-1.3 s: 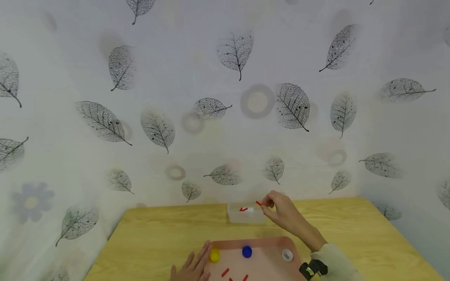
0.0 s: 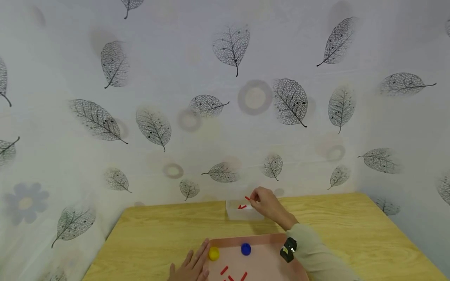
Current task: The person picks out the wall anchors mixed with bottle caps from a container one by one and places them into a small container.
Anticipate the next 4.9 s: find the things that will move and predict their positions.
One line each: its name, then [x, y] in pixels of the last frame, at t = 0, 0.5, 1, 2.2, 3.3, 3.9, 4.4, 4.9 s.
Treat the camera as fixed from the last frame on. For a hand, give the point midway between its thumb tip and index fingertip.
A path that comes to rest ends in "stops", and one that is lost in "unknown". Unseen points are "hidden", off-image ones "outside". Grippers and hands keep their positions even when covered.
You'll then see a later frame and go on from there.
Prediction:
right hand: [251, 201] [248, 202] [247, 203] [247, 201] [246, 215] [244, 242] [242, 254] [245, 272]

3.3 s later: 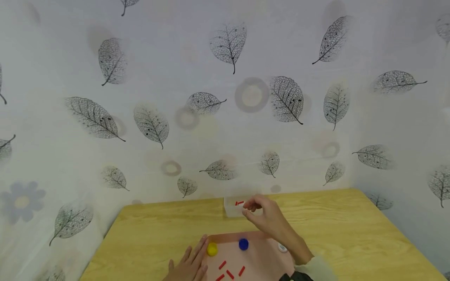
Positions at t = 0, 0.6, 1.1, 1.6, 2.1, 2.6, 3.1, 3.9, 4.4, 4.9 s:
red plastic wall anchor: [242, 271] [242, 271] [242, 271] [242, 271] [242, 271] [239, 269] [239, 268] [240, 269] [240, 256] [244, 235]
right hand: [243, 211] [241, 238] [240, 249] [242, 267] [242, 271] [242, 271] [242, 272] [243, 273] [245, 259] [248, 238]

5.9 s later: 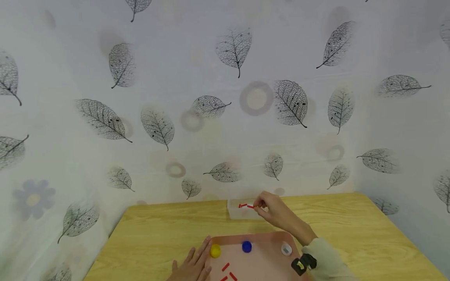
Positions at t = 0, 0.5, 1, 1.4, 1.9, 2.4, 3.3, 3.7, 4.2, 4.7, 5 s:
red plastic wall anchor: [251, 207] [249, 200] [245, 199] [244, 199] [244, 199] hidden hidden hidden hidden hidden hidden
right hand: [254, 209] [251, 202] [248, 200] [247, 200] [247, 201] [248, 201] [247, 198] [248, 205] [249, 219] [247, 241] [246, 255]

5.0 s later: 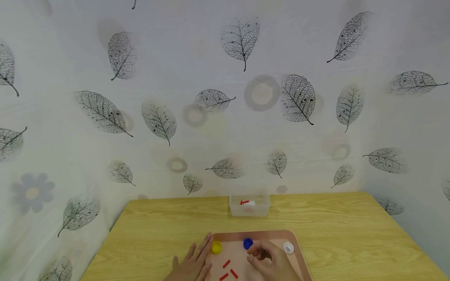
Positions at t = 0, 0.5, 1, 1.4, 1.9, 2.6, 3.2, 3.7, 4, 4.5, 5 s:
red plastic wall anchor: hidden hidden hidden hidden hidden hidden [242, 272] [245, 257] [247, 247] [248, 231] [249, 217]
right hand: [248, 255] [243, 275] outside outside outside outside [245, 275] [248, 260] [251, 252] [253, 234] [253, 220]

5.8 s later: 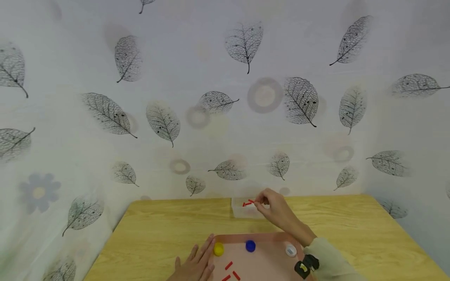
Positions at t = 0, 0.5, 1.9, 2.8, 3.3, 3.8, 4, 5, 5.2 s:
right hand: [255, 204] [256, 201] [253, 201] [254, 201] [255, 205] [257, 216] [259, 223] [242, 260] [240, 263]

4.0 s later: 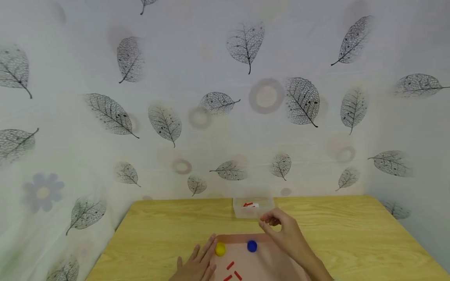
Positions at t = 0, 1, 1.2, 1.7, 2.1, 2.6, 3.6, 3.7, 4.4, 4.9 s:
red plastic wall anchor: [238, 276] [238, 276] [238, 276] [238, 276] [237, 274] [237, 273] [238, 272] [239, 268] [257, 234] [261, 212]
right hand: [260, 223] [243, 260] [241, 263] [238, 271] [238, 277] [239, 278] [240, 275] [242, 271] [261, 238] [265, 215]

